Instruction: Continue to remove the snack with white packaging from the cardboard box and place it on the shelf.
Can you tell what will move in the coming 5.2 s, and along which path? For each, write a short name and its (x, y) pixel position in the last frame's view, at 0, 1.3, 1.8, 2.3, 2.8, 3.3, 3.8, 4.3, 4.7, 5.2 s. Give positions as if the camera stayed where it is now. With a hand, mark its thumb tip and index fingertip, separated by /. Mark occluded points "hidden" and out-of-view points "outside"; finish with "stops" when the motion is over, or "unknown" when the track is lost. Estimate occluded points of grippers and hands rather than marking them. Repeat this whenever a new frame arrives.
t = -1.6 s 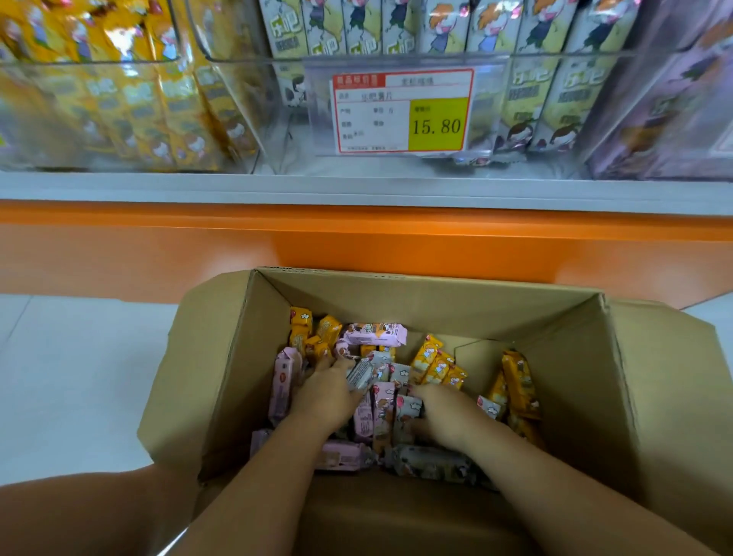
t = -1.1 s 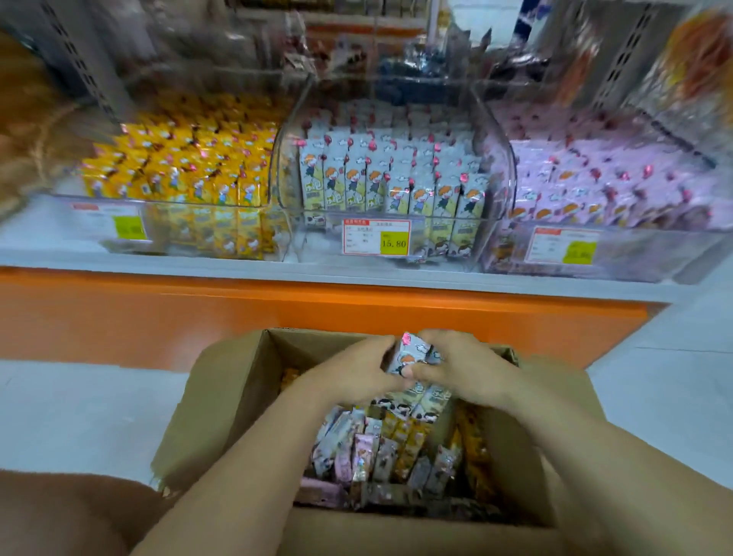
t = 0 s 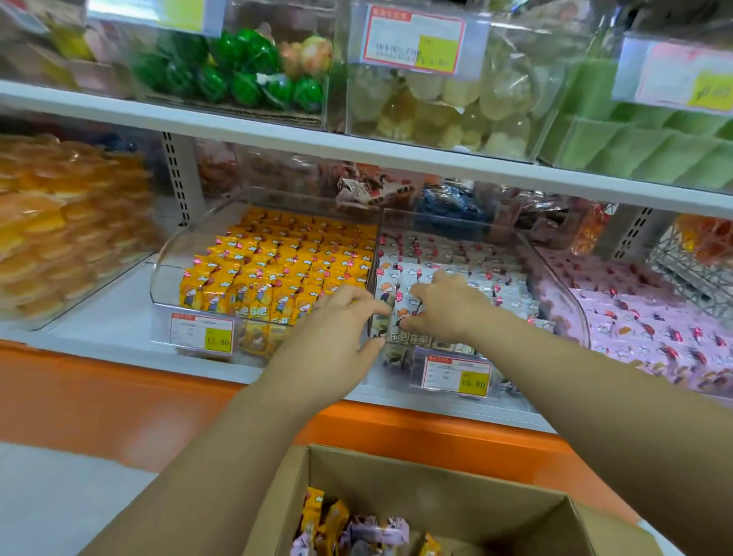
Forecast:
white snack pack: hidden outside outside outside outside (557, 463) (484, 373) (456, 380) (500, 391) (450, 282)
white snack pack: hidden outside outside (387, 549) (473, 500) (457, 422) (421, 350) (428, 338) (439, 381) (415, 287)
white snack pack: hidden hidden hidden outside (447, 527) (460, 441) (380, 360) (375, 348) (367, 368) (341, 355)
left hand: (386, 328)/(392, 296) (361, 544)/(360, 535) outside/(386, 547) outside/(373, 545) (482, 497)/(463, 465) (472, 408)/(471, 389) (414, 355)/(418, 312) (414, 364)/(416, 320) (402, 392)/(407, 364) (357, 332)/(348, 284)
right hand: (398, 317)/(410, 290) outside/(470, 549) outside outside/(451, 535) (504, 503)/(502, 458) (496, 398)/(490, 381) (490, 306)/(475, 313) (473, 312)/(465, 319) (452, 337)/(487, 352) (419, 269)/(431, 252)

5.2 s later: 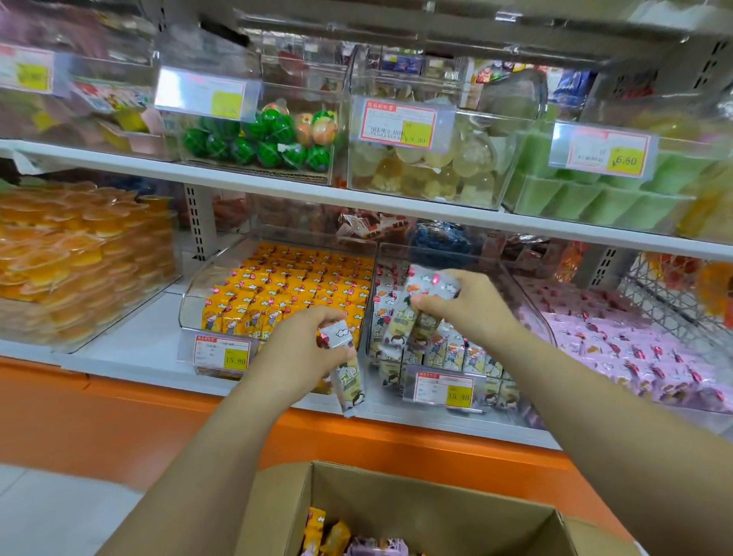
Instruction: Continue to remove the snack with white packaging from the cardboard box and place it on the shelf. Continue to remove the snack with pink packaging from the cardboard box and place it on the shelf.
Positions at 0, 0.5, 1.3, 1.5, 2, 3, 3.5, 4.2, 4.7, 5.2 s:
white snack pack: (433, 305) (458, 330) hidden hidden hidden hidden hidden hidden hidden hidden
white snack pack: (404, 310) (435, 331) hidden hidden hidden hidden hidden hidden hidden hidden
white snack pack: (344, 367) (349, 357) (386, 356) (388, 356) (472, 340) (476, 358) (477, 356) (468, 360) stops
left hand: (357, 347)/(350, 307) (359, 333)/(354, 298) (395, 334)/(389, 298) (397, 334)/(391, 296) (490, 330)/(491, 301) (490, 374)/(488, 334) (498, 373)/(497, 336) (443, 338)/(450, 315) (422, 357)/(429, 344) (361, 525)/(364, 515)
right hand: (408, 294)/(419, 280) (435, 328)/(442, 294) (488, 362)/(483, 334) (493, 366)/(485, 336) (498, 355)/(496, 343) (523, 359)/(497, 344) (523, 357)/(504, 344) (505, 382)/(496, 367) (470, 398)/(463, 363) outside

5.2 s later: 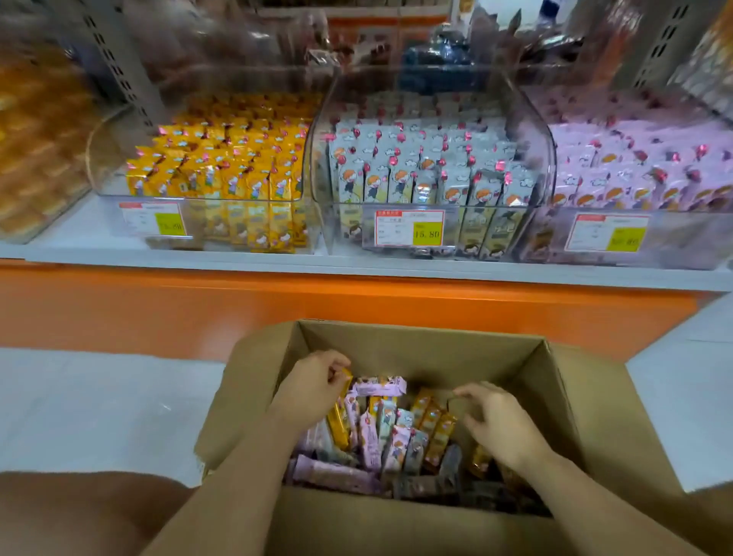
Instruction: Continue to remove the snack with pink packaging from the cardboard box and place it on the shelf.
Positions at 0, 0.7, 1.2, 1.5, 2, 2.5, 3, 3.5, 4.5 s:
pink snack pack: (370, 441) (371, 444) (385, 444) (401, 400) (505, 330) outside outside (730, 191) outside
pink snack pack: (397, 447) (395, 450) (401, 457) (422, 395) (558, 337) outside outside outside outside
left hand: (344, 371)/(349, 363) (377, 447)/(371, 421) (389, 450)/(382, 417) (402, 390)/(404, 379) (519, 330)/(501, 276) outside/(728, 81) outside outside/(720, 175) (623, 251)/(638, 244)
right hand: (460, 408)/(449, 389) (397, 443)/(396, 423) (389, 464)/(389, 454) (414, 398)/(418, 391) (522, 316)/(520, 304) outside outside (732, 213)/outside (638, 271)/(618, 255)

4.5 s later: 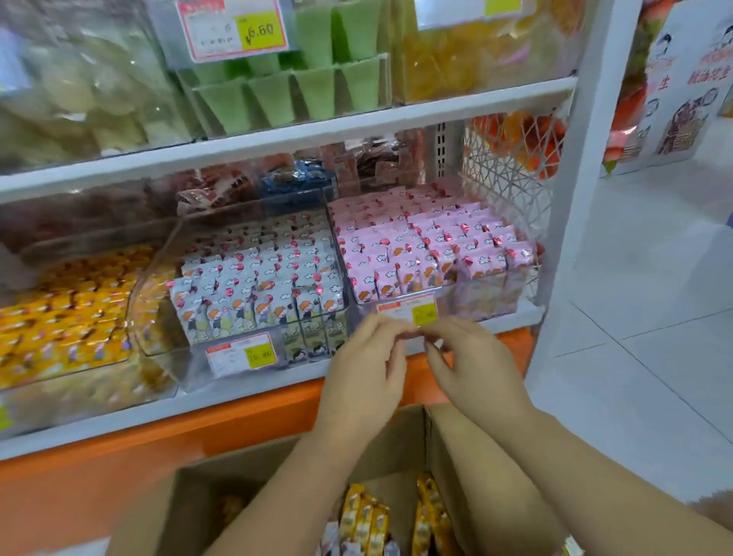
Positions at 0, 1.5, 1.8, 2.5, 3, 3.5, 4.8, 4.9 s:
pink snack pack: hidden (305, 506) (303, 508) (296, 514) (313, 516) (303, 447) (455, 241) (453, 252)
pink snack pack: hidden (288, 547) (309, 554) outside outside (330, 515) (418, 250) (418, 259)
left hand: (402, 335)/(416, 324) (296, 543)/(293, 531) (311, 538)/(301, 519) (315, 541)/(307, 524) (319, 539)/(309, 530) (315, 480)/(317, 459) (421, 237)/(423, 199) (424, 251)/(426, 216)
right hand: (429, 343)/(415, 332) (314, 506)/(322, 491) (313, 499)/(326, 491) (294, 503)/(307, 513) (323, 524)/(328, 499) (295, 471)/(304, 460) (450, 252)/(449, 181) (446, 260)/(438, 202)

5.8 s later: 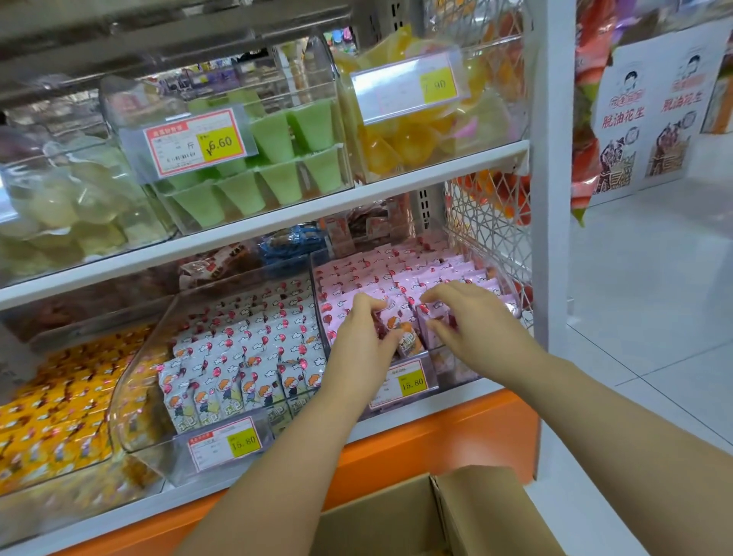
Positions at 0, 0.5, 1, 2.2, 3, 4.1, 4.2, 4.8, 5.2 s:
pink snack pack: (436, 324) (416, 325) (417, 325) (427, 329) (421, 324) (447, 329) (448, 333) (441, 323) (441, 323)
pink snack pack: (401, 329) (387, 331) (391, 335) (392, 343) (392, 338) (419, 334) (423, 333) (411, 330) (411, 330)
left hand: (405, 321)/(386, 302) (390, 328)/(384, 300) (395, 352)/(388, 317) (387, 314)/(394, 329) (392, 280)/(392, 285) (422, 338)/(411, 311) (424, 339)/(412, 314) (401, 335)/(409, 304) (283, 538)/(303, 529)
right hand: (430, 317)/(418, 291) (402, 323)/(403, 289) (406, 321)/(399, 285) (415, 327)/(410, 301) (421, 334)/(413, 311) (441, 319)/(428, 302) (442, 324)/(434, 317) (447, 362)/(426, 350) (371, 513)/(356, 503)

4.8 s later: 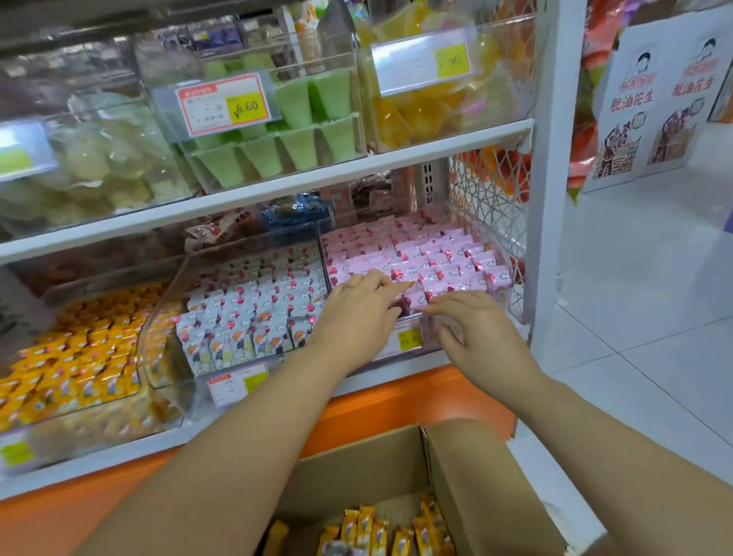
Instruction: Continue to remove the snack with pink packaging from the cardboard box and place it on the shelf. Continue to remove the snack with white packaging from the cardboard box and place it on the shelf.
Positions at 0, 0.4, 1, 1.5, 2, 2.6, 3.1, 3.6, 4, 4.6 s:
white snack pack: hidden outside outside outside outside outside (99, 375) (165, 359) (197, 359) (211, 360)
bunch of white snack packs: hidden outside outside outside outside (334, 529) (197, 354) (233, 347) (239, 349) (252, 348)
left hand: (401, 300)/(410, 272) (290, 470)/(308, 464) outside outside outside/(337, 542) (301, 542)/(312, 490) (137, 358)/(115, 321) (193, 353)/(182, 328) (209, 361)/(211, 335) (210, 360)/(216, 317)
right hand: (442, 324)/(423, 314) (367, 453)/(354, 446) outside/(362, 552) outside outside/(359, 549) (334, 528)/(318, 505) (216, 355)/(181, 329) (233, 355)/(214, 340) (241, 360)/(228, 348) (243, 344)/(240, 324)

